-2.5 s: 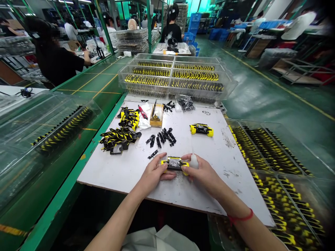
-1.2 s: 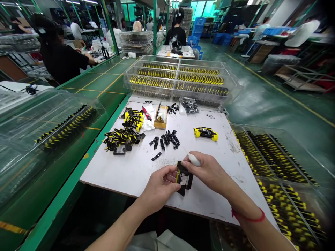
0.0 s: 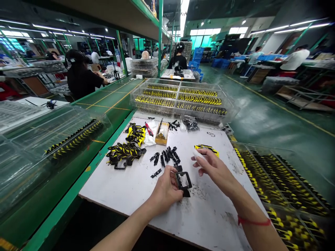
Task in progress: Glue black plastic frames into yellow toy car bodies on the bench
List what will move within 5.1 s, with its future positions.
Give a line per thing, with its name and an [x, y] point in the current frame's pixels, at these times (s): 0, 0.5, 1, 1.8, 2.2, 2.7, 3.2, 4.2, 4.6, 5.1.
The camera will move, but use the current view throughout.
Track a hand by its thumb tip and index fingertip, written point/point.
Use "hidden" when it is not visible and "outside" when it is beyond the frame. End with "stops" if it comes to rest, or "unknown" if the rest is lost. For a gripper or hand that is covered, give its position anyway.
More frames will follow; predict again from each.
white glue bottle: [200, 156] [210, 173] [207, 176] [207, 175] [206, 175] [205, 176] [211, 176] stops
right hand: [196, 155]/[195, 153] [205, 166]/[205, 167] [197, 170]/[198, 172] [198, 169]/[199, 171] [197, 169]/[198, 171] [197, 170]/[197, 171] [204, 169]/[206, 172] [201, 172]/[203, 175] stops

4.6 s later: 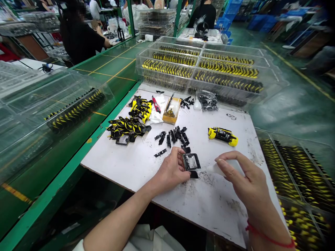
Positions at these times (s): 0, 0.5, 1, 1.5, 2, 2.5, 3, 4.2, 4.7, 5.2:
white glue bottle: [229, 167] [228, 167] [241, 161] [226, 120] [179, 109] [249, 140] [233, 151] [230, 155] [232, 154] [220, 119]
thin metal pick tool: hidden hidden hidden hidden [171, 109] [203, 139] [202, 149] [204, 157] [204, 158] [193, 125]
right hand: [219, 160]/[219, 163] [216, 160]/[217, 162] [244, 149]/[236, 151] [209, 116]/[213, 118] [173, 109]/[171, 108] [222, 131]/[222, 129] [212, 143]/[212, 142] [209, 151]/[210, 150] [211, 151]/[212, 149] unknown

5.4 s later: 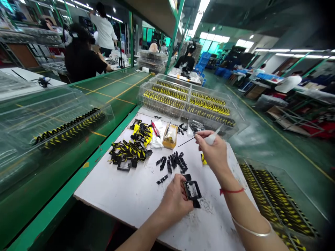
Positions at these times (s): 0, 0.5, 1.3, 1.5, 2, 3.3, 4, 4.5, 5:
yellow and black toy car body: [193, 190] [192, 189] [204, 189] [220, 195] [227, 206] [227, 168] [217, 164] stops
white glue bottle: [210, 139] [178, 134] [218, 185] [235, 194] [246, 217] [238, 174] hidden hidden hidden
thin metal pick tool: [187, 141] [171, 134] stops
left hand: [195, 204]/[187, 183] [193, 202]/[187, 182] [184, 197]/[197, 174] [189, 193]/[206, 179] [199, 202]/[192, 181] [208, 171]/[209, 159] [126, 172]/[129, 163] [114, 155]/[118, 152] [119, 151]/[118, 150]
right hand: [196, 135]/[197, 134] [174, 133]/[173, 131] [204, 181]/[198, 173] [222, 189]/[212, 183] [229, 209]/[226, 205] [229, 172]/[229, 169] unknown

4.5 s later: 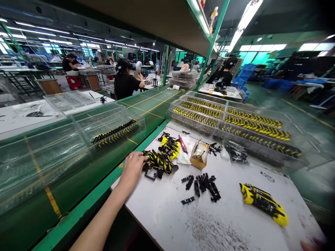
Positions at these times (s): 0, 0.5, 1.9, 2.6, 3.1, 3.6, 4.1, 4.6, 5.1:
white glue bottle: hidden hidden [226, 241] [241, 231] [253, 171] [238, 157] [231, 190] [236, 197] [230, 194]
yellow and black toy car body: hidden [150, 158] [191, 213] [184, 202] [184, 206] stops
black plastic frame strip: [187, 201] [187, 201] [205, 227] [207, 209] [228, 166] [226, 157] hidden hidden hidden
left hand: [144, 162]/[147, 160] [150, 159]/[148, 158] [193, 213]/[195, 217] [185, 203]/[186, 199] [185, 201]/[184, 198] unknown

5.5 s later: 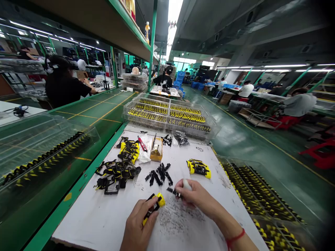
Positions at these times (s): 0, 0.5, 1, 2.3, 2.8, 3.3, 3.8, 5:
white glue bottle: [187, 185] [188, 197] [178, 226] [186, 229] [180, 227] [179, 215] [175, 211] [190, 207]
yellow and black toy car body: [153, 207] [159, 206] [162, 208] [166, 208] [164, 207] [163, 209] [163, 210] [170, 208]
black plastic frame strip: [173, 191] [169, 209] [169, 209] [168, 214] [165, 213] [164, 215] [164, 215] [170, 215]
left hand: [156, 211]/[158, 200] [160, 211]/[164, 210] [164, 210]/[166, 213] [159, 200]/[163, 196] [161, 203]/[165, 196] [161, 198]/[164, 201] [163, 198]/[166, 202] [168, 210]/[164, 199]
right hand: [176, 187]/[177, 191] [175, 199]/[176, 202] [177, 213]/[173, 215] [177, 217]/[174, 218] [180, 214]/[174, 218] [180, 214]/[173, 214] [174, 213]/[174, 212] [178, 210]/[178, 204]

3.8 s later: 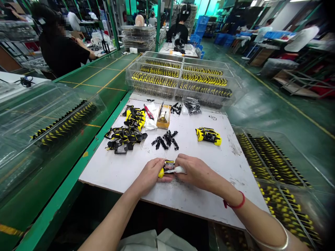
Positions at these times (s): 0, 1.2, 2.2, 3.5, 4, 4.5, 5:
white glue bottle: [179, 169] [195, 167] [196, 166] [181, 155] [179, 144] [203, 146] [195, 157]
yellow and black toy car body: [168, 168] [175, 167] [176, 166] [177, 173] [175, 165] [172, 160] [172, 161]
left hand: [168, 159]/[172, 162] [172, 168]/[169, 160] [166, 172]/[169, 159] [176, 181]/[169, 155] [172, 177]/[170, 159] [175, 171]/[167, 156] [177, 171]/[167, 156]
right hand: [179, 171]/[178, 170] [182, 169]/[183, 165] [182, 169]/[183, 166] [176, 157]/[183, 162] [173, 148]/[177, 149] [193, 143]/[197, 139] [185, 152]/[185, 154]

